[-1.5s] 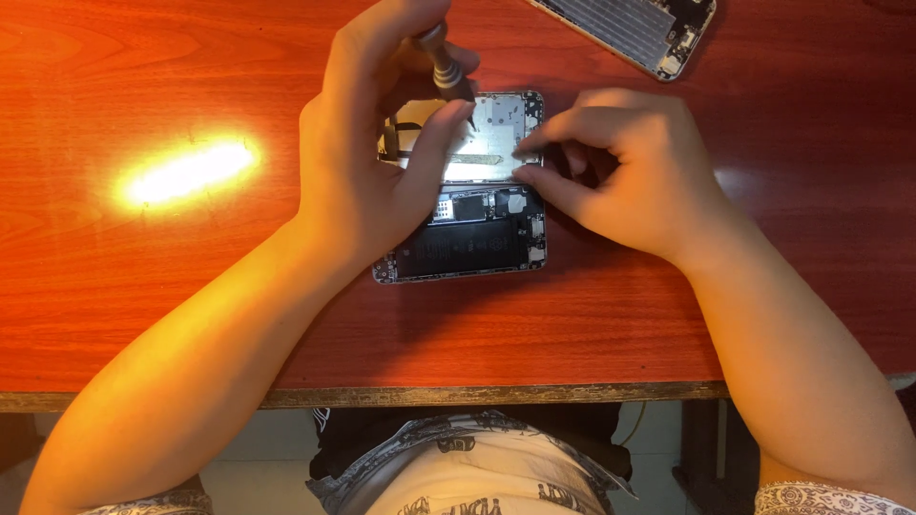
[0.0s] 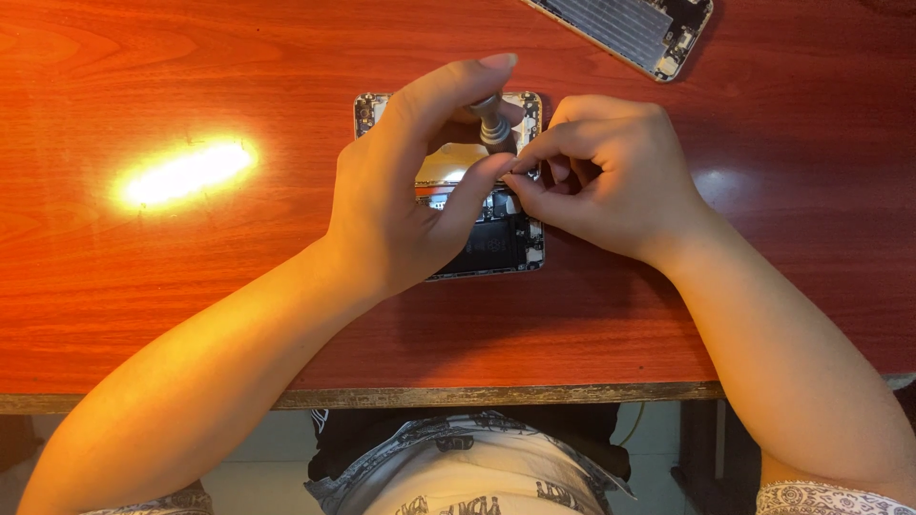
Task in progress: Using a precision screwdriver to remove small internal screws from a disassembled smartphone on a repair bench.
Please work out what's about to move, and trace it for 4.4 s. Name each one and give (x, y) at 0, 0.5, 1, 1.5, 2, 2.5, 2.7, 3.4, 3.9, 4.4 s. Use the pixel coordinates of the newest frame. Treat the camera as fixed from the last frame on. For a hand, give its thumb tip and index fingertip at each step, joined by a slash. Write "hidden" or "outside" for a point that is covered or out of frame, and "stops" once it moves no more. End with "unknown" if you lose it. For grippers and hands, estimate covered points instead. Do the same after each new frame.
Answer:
metal precision screwdriver: (492, 124) (488, 120) (490, 120) (511, 195) (535, 239) (539, 242) hidden hidden hidden hidden
left hand: (501, 152)/(493, 70) (502, 152)/(483, 63) (507, 155)/(485, 63) (525, 225)/(516, 143) (545, 269)/(558, 206) (546, 265)/(567, 207) (549, 266)/(580, 233) (583, 293)/(565, 309) (587, 294)/(592, 328) (577, 272)/(588, 324)
right hand: (507, 178)/(513, 168) (511, 189)/(520, 165) (505, 188)/(515, 176) (531, 208)/(567, 198) (554, 226)/(580, 216) (544, 224)/(575, 217) (560, 224)/(581, 215) (532, 229)/(579, 211) (554, 217)/(578, 213) (563, 214)/(577, 210)

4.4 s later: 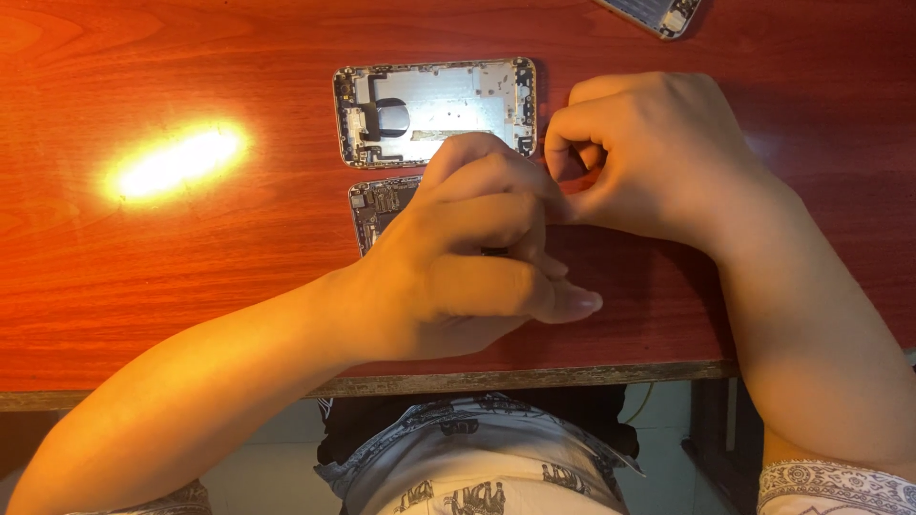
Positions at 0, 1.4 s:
left hand: (575, 250)/(586, 306) (456, 93)/outside
right hand: (562, 188)/(577, 184) (515, 231)/(575, 185)

